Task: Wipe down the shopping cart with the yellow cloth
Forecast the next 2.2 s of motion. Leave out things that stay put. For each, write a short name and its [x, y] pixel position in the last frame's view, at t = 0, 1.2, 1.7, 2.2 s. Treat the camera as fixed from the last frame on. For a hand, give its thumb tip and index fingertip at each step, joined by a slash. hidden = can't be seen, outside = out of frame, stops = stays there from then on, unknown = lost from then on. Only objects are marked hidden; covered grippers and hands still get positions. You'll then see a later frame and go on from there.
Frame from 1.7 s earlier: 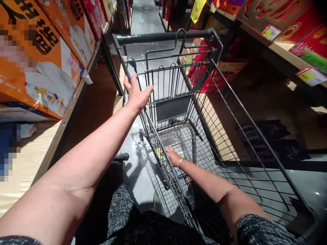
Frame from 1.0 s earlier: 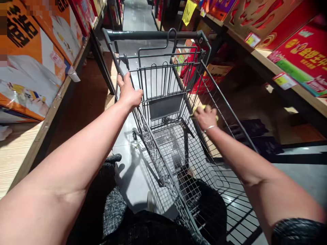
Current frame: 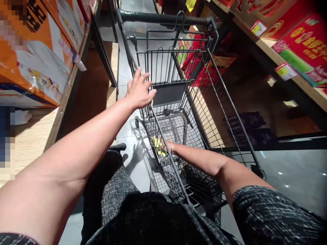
dark metal shopping cart: [181, 112] [177, 106] [174, 108] [173, 106]
yellow cloth: [159, 146] [206, 125] [179, 136] [151, 149]
left hand: [158, 89]/[156, 82] [156, 94]/[160, 91] [159, 110]/[162, 108] [157, 104]/[161, 108]
right hand: [155, 148]/[152, 144] [194, 132]/[202, 135] unknown

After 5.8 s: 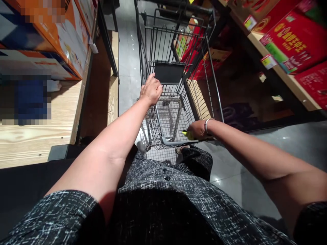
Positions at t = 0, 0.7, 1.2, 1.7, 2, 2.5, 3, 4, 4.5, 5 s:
dark metal shopping cart: [178, 85] [184, 93] [195, 97] [208, 97] [206, 96] [183, 89] [175, 85] [174, 88] [176, 90] [175, 91]
yellow cloth: [189, 134] [192, 135] [234, 120] [229, 108] [226, 100] [210, 87] [200, 86] [164, 82] [151, 93] [146, 91]
left hand: [165, 86]/[167, 85] [175, 96]/[167, 104] [213, 121]/[200, 108] [169, 49]/[166, 32] [162, 54]/[152, 56] [137, 78]/[129, 81] [133, 93]/[123, 95] [115, 98]/[110, 93] [115, 99]/[109, 94] [100, 93]/[109, 82]
right hand: [191, 134]/[186, 131] [195, 141]/[194, 133] [235, 125]/[238, 123] unknown

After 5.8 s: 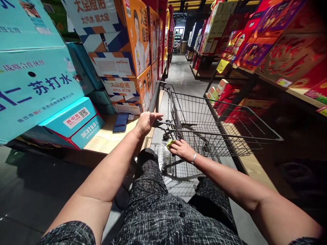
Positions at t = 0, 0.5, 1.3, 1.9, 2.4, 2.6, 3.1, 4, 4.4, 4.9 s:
yellow cloth: [170, 144] [163, 131] [178, 131] [229, 131] [202, 128] [227, 129] [187, 139] [208, 140] [205, 146] [220, 129]
left hand: [154, 113]/[165, 117] [157, 114]/[164, 120] [166, 126]/[171, 119] [178, 131]/[176, 126] [177, 133]/[174, 129] [175, 131]/[173, 129] [172, 127]/[171, 128] [173, 128]/[173, 130] [174, 131]/[174, 130] [178, 130]/[173, 129]
right hand: [171, 149]/[169, 149] [167, 133]/[160, 130] [177, 140]/[176, 129] [228, 136]/[226, 129] [204, 134]/[204, 126] [221, 134]/[224, 125] [187, 145]/[183, 143] [210, 145]/[206, 142] [209, 153]/[206, 147] [222, 135]/[218, 127]

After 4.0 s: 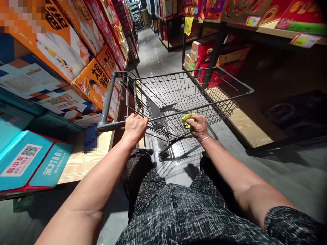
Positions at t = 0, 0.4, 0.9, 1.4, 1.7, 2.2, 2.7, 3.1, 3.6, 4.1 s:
yellow cloth: [188, 120] [188, 126] [193, 105] [207, 101] [207, 104] [211, 112] [187, 114] [240, 121] [189, 114] [229, 120]
left hand: [143, 124]/[144, 126] [147, 127]/[146, 126] [150, 124]/[145, 125] [150, 117]/[142, 118] [147, 112]/[141, 117] [148, 112]/[144, 115] [181, 122]/[180, 113] [183, 120]/[180, 115] [178, 118]/[179, 113] [179, 111]/[175, 111]
right hand: [191, 125]/[186, 122] [194, 131]/[190, 126] [196, 110]/[191, 104] [209, 106]/[203, 101] [209, 110]/[204, 103] [213, 118]/[209, 110] [185, 120]/[185, 111] [237, 127]/[235, 119] [192, 119]/[188, 112] [231, 126]/[225, 120]

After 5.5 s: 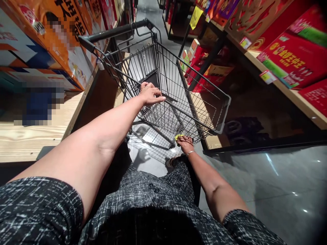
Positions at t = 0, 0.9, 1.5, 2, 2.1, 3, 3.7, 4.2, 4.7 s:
dark metal shopping cart: [166, 92] [164, 90] [165, 94] [167, 91] [168, 91] [169, 85] [169, 87] stops
yellow cloth: [179, 137] [185, 130] [192, 123] [193, 123] [207, 131] [195, 121] [157, 135] [151, 128] [155, 136]
left hand: [165, 97]/[161, 99] [166, 100]/[161, 100] [157, 104]/[159, 103] [150, 101]/[156, 96] [150, 101]/[155, 93] [172, 118]/[169, 119] [162, 112]/[161, 114] [152, 110]/[156, 110] [147, 109]/[154, 106]

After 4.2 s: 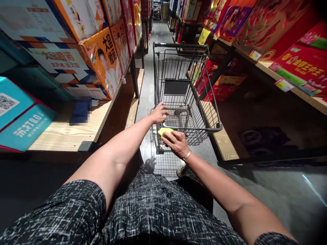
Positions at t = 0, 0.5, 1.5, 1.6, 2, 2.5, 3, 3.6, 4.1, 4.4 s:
dark metal shopping cart: [181, 97] [181, 98] [179, 97] [179, 97] [179, 97] [178, 97] [176, 96] [175, 96] stops
yellow cloth: [165, 132] [167, 141] [201, 129] [203, 130] [169, 127] [165, 144] [173, 135] [187, 125] [162, 121] [170, 136]
left hand: [166, 116]/[169, 116] [161, 115]/[167, 113] [159, 115]/[164, 112] [159, 115]/[164, 112] [166, 114]/[167, 117] [160, 115]/[158, 120] [156, 114]/[154, 119] [152, 113]/[150, 118] [150, 112]/[149, 116] [146, 110]/[146, 114]
right hand: [167, 141]/[161, 139] [167, 149]/[164, 150] [204, 135]/[198, 133] [207, 135]/[200, 133] [169, 135]/[163, 133] [165, 145]/[163, 146] [173, 142]/[169, 141] [185, 136]/[179, 131] [163, 131]/[157, 128] [172, 143]/[166, 140]

